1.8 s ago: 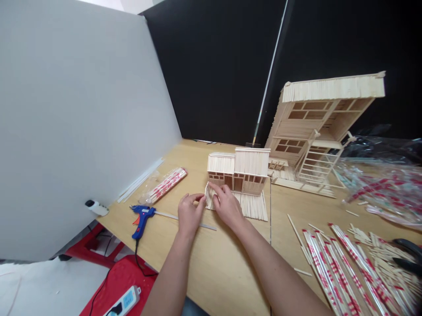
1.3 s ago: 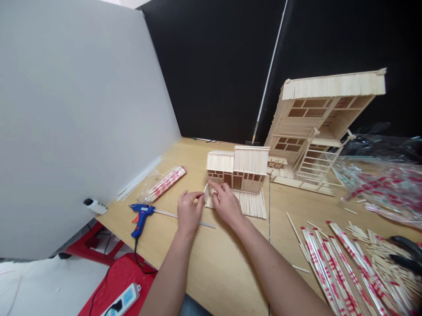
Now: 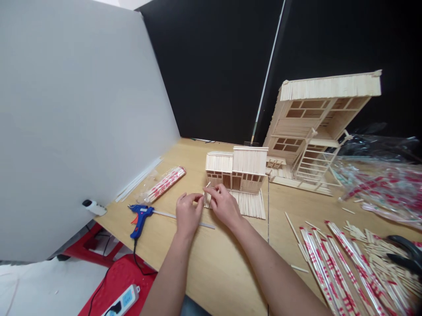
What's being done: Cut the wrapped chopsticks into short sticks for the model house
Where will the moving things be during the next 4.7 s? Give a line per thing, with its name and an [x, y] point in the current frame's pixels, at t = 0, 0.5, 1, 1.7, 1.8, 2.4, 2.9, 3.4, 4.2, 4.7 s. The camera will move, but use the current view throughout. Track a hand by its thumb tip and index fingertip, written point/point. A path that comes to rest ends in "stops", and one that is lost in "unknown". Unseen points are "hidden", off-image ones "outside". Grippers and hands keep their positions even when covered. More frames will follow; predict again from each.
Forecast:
small flat panel of wooden sticks: [206, 193] [206, 193] [206, 192] [206, 192] [206, 192] [206, 193] [206, 193] [206, 194] [205, 193] [217, 220]
left hand: [202, 198]/[204, 198] [202, 198]/[204, 198] [202, 197]/[203, 197] [203, 197]/[204, 197] [203, 197]/[203, 196] [203, 197]/[202, 199] [203, 197]/[202, 200] [203, 197]/[202, 199] [200, 195]/[199, 197] [209, 214]/[208, 217]
right hand: [213, 197]/[204, 189] [215, 195]/[208, 183] [216, 194]/[209, 180] [216, 198]/[207, 181] [216, 198]/[207, 181] [216, 198]/[207, 182] [216, 197]/[207, 181] [217, 197]/[209, 184] [220, 192]/[215, 178] [233, 188]/[229, 176]

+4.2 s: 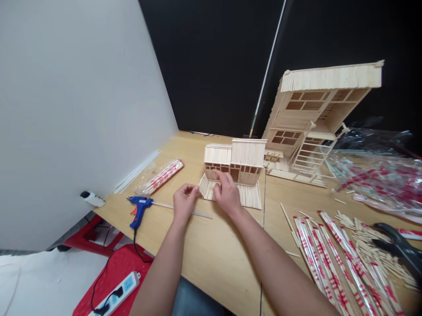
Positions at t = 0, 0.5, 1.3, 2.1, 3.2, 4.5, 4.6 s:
small flat panel of wooden sticks: [203, 185] [215, 210] [235, 241] [231, 240] hidden [257, 228] [257, 228]
left hand: [198, 187]/[197, 189] [207, 204]/[206, 207] [236, 253]/[237, 224] [232, 250]/[233, 222] [285, 243]/[286, 234] [297, 267]/[296, 268] [294, 265]/[296, 268]
right hand: [218, 184]/[213, 170] [231, 179]/[227, 168] [262, 259]/[254, 240] [246, 244]/[241, 235] [319, 253]/[310, 247] [306, 270]/[303, 261] [303, 269]/[300, 260]

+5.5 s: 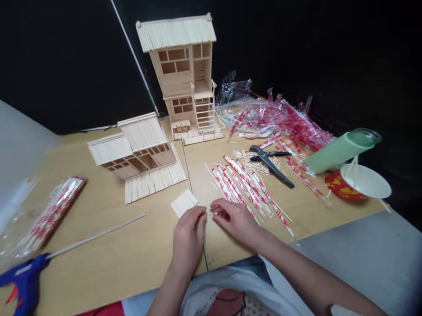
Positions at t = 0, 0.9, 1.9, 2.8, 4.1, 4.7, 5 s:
small bunch of short wooden sticks: [209, 212] [219, 217] [217, 211] stops
left hand: [203, 218]/[207, 212] [221, 224]/[221, 213] [218, 212]/[221, 212] stops
right hand: [215, 220]/[210, 211] [221, 218]/[220, 202] [230, 135]/[232, 130] [222, 214]/[217, 216] [216, 216]/[213, 202] [231, 197]/[226, 192] [227, 161]/[226, 160]

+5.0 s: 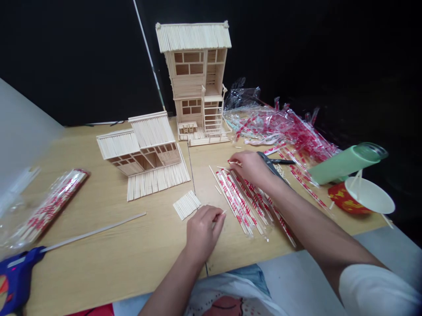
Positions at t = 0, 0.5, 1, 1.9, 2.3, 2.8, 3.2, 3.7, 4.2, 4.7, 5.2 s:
small bunch of short wooden sticks: [223, 212] [217, 210] [217, 207] [215, 209] [221, 212] [218, 216] [217, 215] [222, 209] [220, 210] [219, 212] [223, 215]
left hand: [222, 215]/[223, 216] [217, 212]/[218, 214] [216, 212]/[218, 211] [213, 210]/[216, 209] [218, 215]/[223, 212] [218, 216]/[219, 216] [219, 216]/[218, 216] [217, 213]/[219, 213] [220, 214]/[218, 217] [216, 212]/[219, 212] [224, 218]/[227, 221]
right hand: [233, 164]/[232, 162] [225, 161]/[219, 157] [221, 210]/[217, 209] [221, 210]/[218, 208] [220, 216]/[222, 208] [219, 217]/[219, 212] [218, 217]/[217, 217] [222, 208]/[224, 207] [220, 210]/[222, 206] [218, 213]/[217, 214] [218, 218]/[219, 217]

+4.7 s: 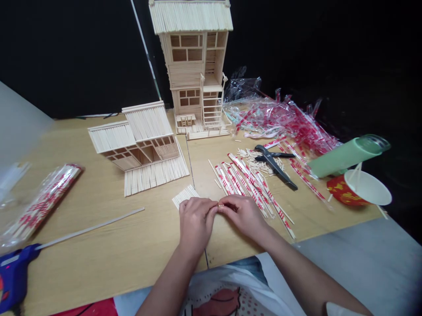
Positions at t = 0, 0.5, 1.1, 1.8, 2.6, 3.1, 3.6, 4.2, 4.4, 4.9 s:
black cutting pliers: [273, 163] [273, 163] [274, 154] [277, 149] [280, 156] stops
small bunch of short wooden sticks: [219, 206] [223, 209] [218, 205] [218, 204] [213, 202] [209, 201] [219, 206] [216, 204] [214, 203] [212, 203]
left hand: [216, 206]/[219, 206] [225, 212]/[227, 215] [219, 208]/[221, 209] [219, 209]/[221, 208] [217, 205]/[220, 211] [214, 203]/[214, 214] [220, 210]/[222, 212] [218, 208]/[220, 210] stops
right hand: [218, 207]/[217, 208] [219, 213]/[219, 211] [276, 163]/[272, 163] [270, 163]/[267, 165] [249, 175]/[247, 176] [214, 203]/[213, 205] [267, 165]/[265, 167] [258, 159]/[254, 159] [240, 180]/[235, 180] [225, 201]/[220, 206]

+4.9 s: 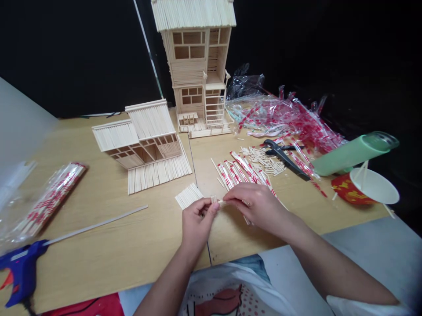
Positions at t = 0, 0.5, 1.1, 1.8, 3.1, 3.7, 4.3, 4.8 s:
small bunch of short wooden sticks: [216, 201] [219, 202] [206, 197] [219, 201] [219, 203] [222, 201] stops
left hand: [219, 203]/[219, 209] [222, 207]/[225, 208] [209, 199]/[210, 199] [220, 204]/[222, 213] [222, 205]/[219, 219] [225, 205]/[223, 214] stops
right hand: [229, 199]/[223, 204] [218, 203]/[219, 201] [218, 199]/[217, 199] [219, 206]/[221, 199] [220, 200]/[223, 200] [251, 154]/[250, 154] [250, 147]/[250, 148] [256, 145]/[256, 145]

